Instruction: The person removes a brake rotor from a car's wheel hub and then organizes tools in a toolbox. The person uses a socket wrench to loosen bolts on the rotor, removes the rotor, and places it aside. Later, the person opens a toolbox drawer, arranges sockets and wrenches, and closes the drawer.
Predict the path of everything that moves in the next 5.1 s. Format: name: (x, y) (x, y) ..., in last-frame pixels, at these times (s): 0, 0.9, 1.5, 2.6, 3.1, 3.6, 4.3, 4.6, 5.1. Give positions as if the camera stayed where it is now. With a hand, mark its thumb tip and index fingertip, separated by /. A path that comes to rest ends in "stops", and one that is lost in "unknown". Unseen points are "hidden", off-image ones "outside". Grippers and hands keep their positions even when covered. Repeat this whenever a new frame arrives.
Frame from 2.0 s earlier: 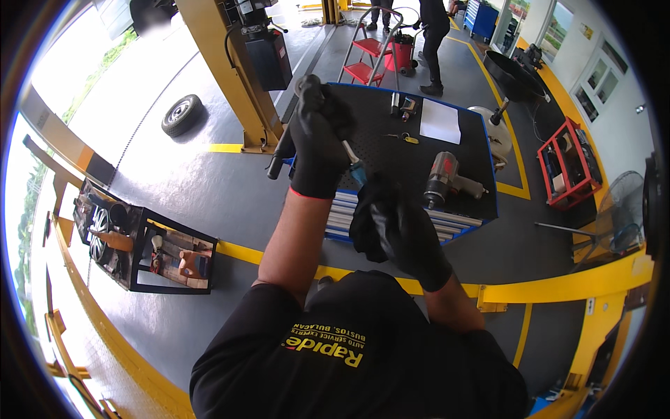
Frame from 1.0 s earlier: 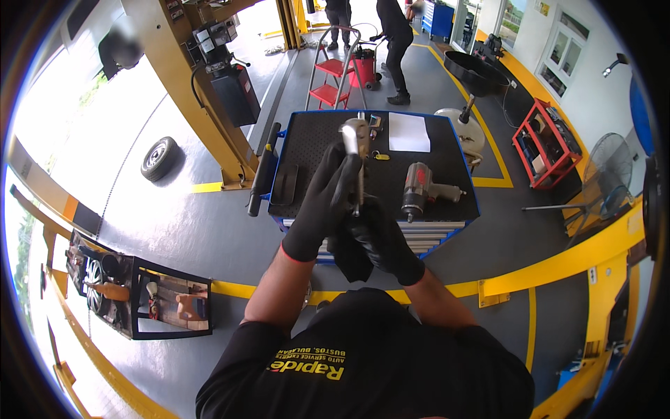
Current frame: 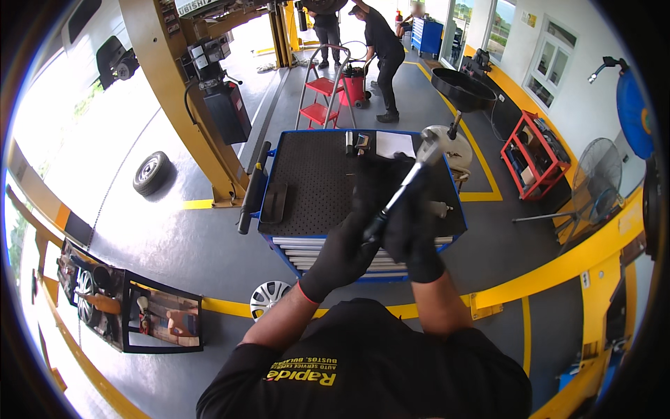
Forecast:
chrome ratchet wrench with blue grip: (399, 193) (381, 204) (369, 212) (318, 264) (281, 299) (278, 290) (325, 287) stops
black cloth rag: (381, 186) (403, 166) (388, 178) (343, 236) (393, 252) (389, 312) (394, 348) (417, 370) (351, 279)
blue drawer of sockets and ratchets: (314, 241) (314, 241) (314, 241) (314, 241) (334, 240) (346, 276) (361, 285) (365, 280) (365, 280)
left hand: (381, 246)/(379, 224) (369, 237)/(359, 217) (359, 245)/(354, 234) (324, 285)/(314, 279) (280, 324)/(279, 321) (278, 314)/(271, 303) (324, 298)/(317, 295) (322, 305)/(316, 304) (319, 306)/(322, 301)
right hand: (436, 171)/(413, 149) (402, 147)/(406, 137) (397, 155)/(386, 158) (357, 215)/(355, 214) (412, 238)/(401, 237) (417, 295)/(399, 294) (416, 334)/(396, 338) (413, 353)/(409, 353) (342, 281)/(343, 271)

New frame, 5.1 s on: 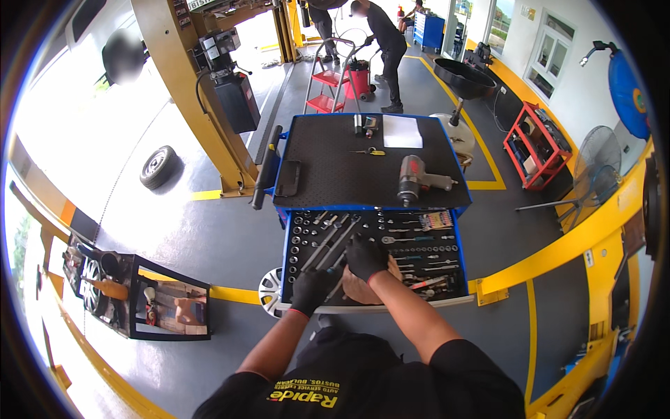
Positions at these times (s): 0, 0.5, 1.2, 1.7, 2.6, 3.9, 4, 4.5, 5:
chrome ratchet wrench with blue grip: (340, 259) (327, 234) (327, 234) (327, 234) hidden hidden hidden hidden hidden
black cloth rag: (363, 251) (389, 252) (417, 274) (414, 264) (347, 225) (347, 227) (353, 227) (387, 247) (366, 239)
blue drawer of sockets and ratchets: (374, 258) (374, 258) (367, 247) (371, 240) (373, 214) stops
left hand: (332, 278)/(334, 273) (298, 258)/(297, 253) (305, 243)/(301, 242) (311, 245)/(307, 240) (328, 188)/(326, 181) (344, 216)/(341, 218) (349, 217)/(348, 218) (372, 248)/(363, 247) (349, 250)/(354, 242)
right hand: (354, 252)/(355, 243) (389, 247)/(383, 240) (413, 266)/(417, 264) (426, 257)/(423, 256) (362, 217)/(377, 213) (412, 250)/(402, 239) (421, 248)/(412, 241) (398, 247)/(395, 244) (382, 256)/(372, 249)

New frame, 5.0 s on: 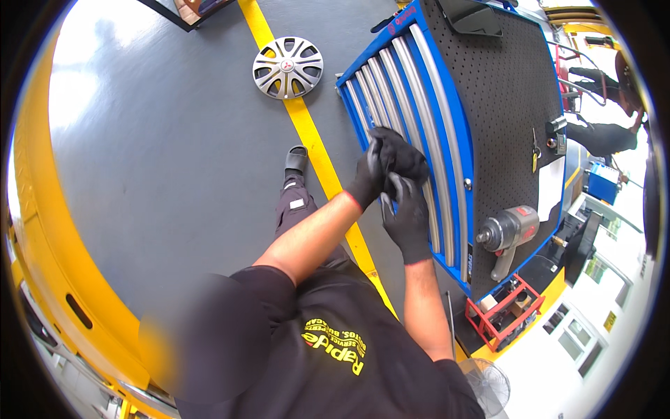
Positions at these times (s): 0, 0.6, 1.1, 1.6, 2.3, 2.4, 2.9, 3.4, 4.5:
black cloth rag: (402, 155) (359, 125) (413, 144) (360, 153) (316, 83) (324, 103) (340, 130) (399, 227) (400, 95)
blue drawer of pliers: (429, 178) (429, 178) (428, 169) (390, 154) (382, 167) (385, 165) (389, 192) (396, 176) (423, 168)
blue drawer with hammers and files: (417, 147) (417, 147) (417, 147) hidden hidden hidden hidden hidden (406, 161)
left hand: (379, 136)/(393, 138) (376, 124)/(369, 124) (406, 126)/(404, 118) (348, 118)/(343, 114) (330, 98)/(331, 85) (338, 122)/(339, 106) (357, 151)/(355, 139) (395, 249)/(405, 242) (408, 85)/(388, 70)
right hand: (387, 196)/(393, 179) (379, 256)/(386, 245) (403, 267)/(406, 260) (389, 236)/(404, 220) (366, 245)/(381, 229) (366, 244)/(382, 228) (412, 283)/(427, 275) (422, 294)/(437, 287) (506, 281)/(522, 278)

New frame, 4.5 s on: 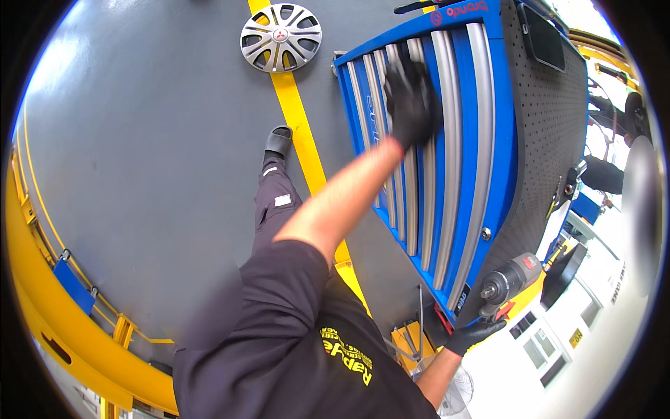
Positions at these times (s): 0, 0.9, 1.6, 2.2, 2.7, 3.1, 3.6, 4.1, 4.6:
black cloth rag: (417, 92) (395, 151) (317, 69) (351, 34) (340, 91) (342, 109) (370, 229) (379, 222) (352, 188)
blue drawer with hammers and files: (411, 173) (393, 154) (364, 151) (377, 154) (359, 156) (356, 156) (358, 139) (359, 143) (350, 147)
left hand: (428, 82)/(407, 59) (396, 134)/(387, 122) (308, 62)/(302, 60) (361, 52)/(326, 45) (348, 115)/(321, 102) (351, 138)/(323, 126) (371, 238)/(352, 228) (371, 224)/(376, 212) (333, 181)/(347, 182)
right hand: (489, 304)/(504, 301) (497, 313)/(502, 305) (476, 291)/(502, 298) (493, 297)/(492, 292) (477, 295)/(495, 298) (475, 293)/(504, 303) (482, 292)/(504, 300) (498, 306)/(501, 299) (496, 309)/(500, 306)

